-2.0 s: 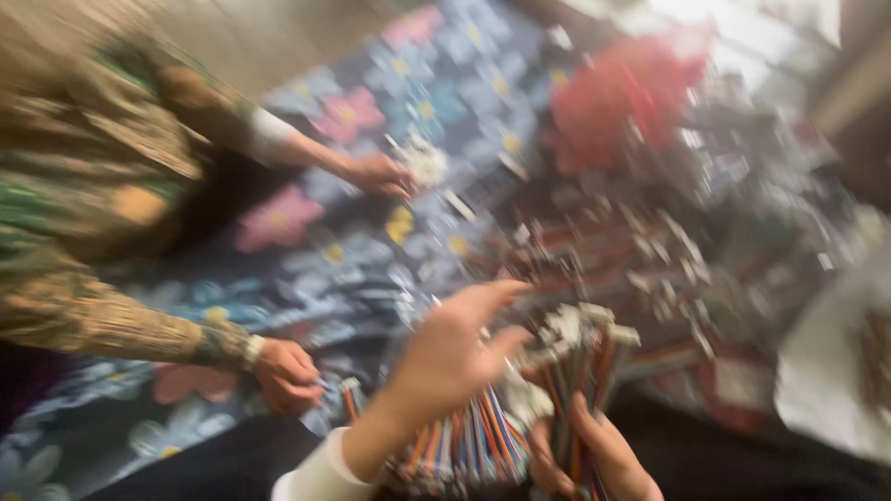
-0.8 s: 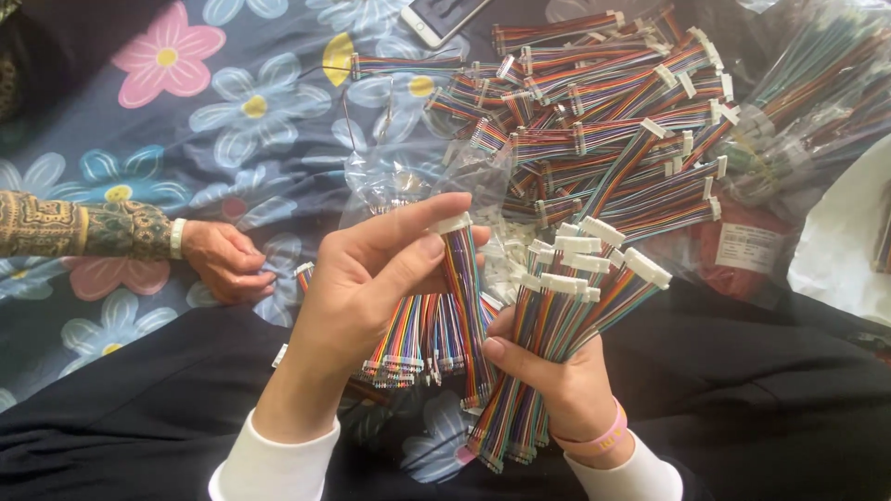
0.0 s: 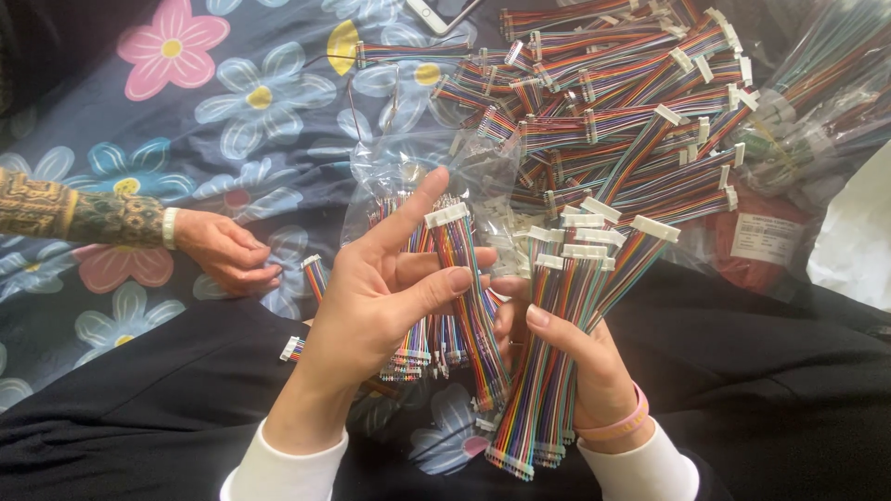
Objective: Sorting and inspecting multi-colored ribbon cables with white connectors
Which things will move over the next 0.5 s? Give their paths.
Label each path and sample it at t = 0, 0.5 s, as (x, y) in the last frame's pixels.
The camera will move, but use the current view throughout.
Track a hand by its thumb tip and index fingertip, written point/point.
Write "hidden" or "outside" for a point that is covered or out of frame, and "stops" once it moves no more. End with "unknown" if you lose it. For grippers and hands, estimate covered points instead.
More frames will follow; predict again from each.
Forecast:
small bunch of rainbow ribbon cables: (469, 303) (436, 295)
left hand: (464, 286)/(443, 176) (499, 302)/(489, 285)
right hand: (539, 314)/(498, 285) (523, 330)/(510, 316)

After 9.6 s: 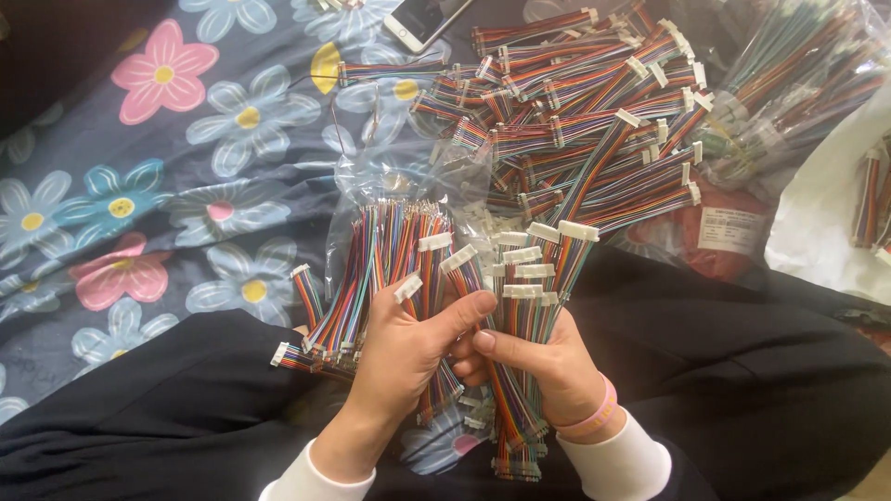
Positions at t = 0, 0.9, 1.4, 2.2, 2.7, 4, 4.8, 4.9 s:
bundle of rainbow ribbon cables: (526, 345) (548, 328) (560, 325) (560, 328) (558, 322) (536, 347) (551, 332) (549, 331)
small bunch of rainbow ribbon cables: (443, 327) (458, 352) (466, 362) (467, 366) (460, 367) (488, 315) (462, 310) (442, 307)
left hand: (483, 303)/(480, 302) (491, 333)/(497, 306) (503, 336)/(502, 329) (501, 336)/(498, 336) (505, 336)/(510, 319) (540, 332)/(521, 316) (467, 274)/(477, 261) (450, 262)/(461, 256)
right hand: (483, 341)/(474, 326) (520, 314)/(500, 289) (523, 318)/(509, 286) (524, 314)/(512, 303) (526, 306)/(516, 294) (551, 316)/(525, 282) (546, 297)/(535, 270) (545, 296)/(535, 274)

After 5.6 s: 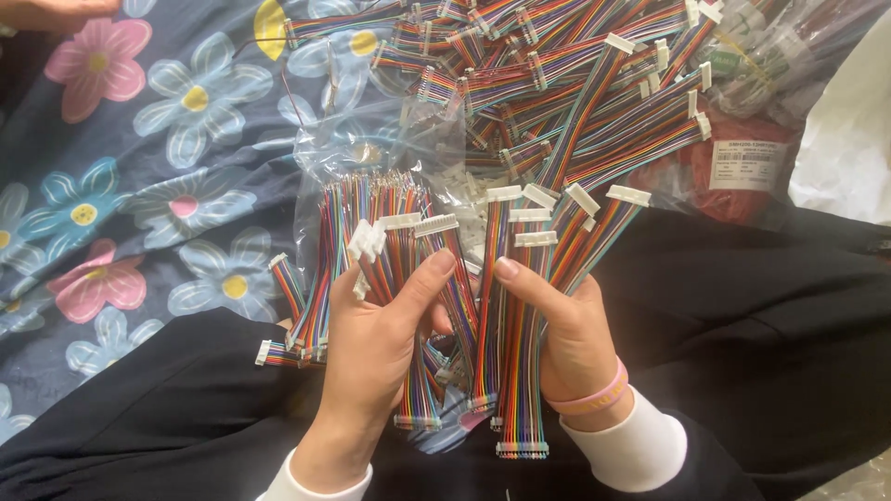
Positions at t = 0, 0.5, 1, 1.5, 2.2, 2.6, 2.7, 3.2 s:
small bunch of rainbow ribbon cables: (415, 309) (377, 304) (406, 307) (414, 309) (416, 311) (420, 310) stops
left hand: (443, 264)/(439, 265) (331, 235)/(388, 232) (420, 258)/(451, 231) (435, 274)/(425, 259) (436, 272)/(423, 255) (444, 281)/(424, 244) (444, 281)/(428, 243) (454, 280)/(437, 241)

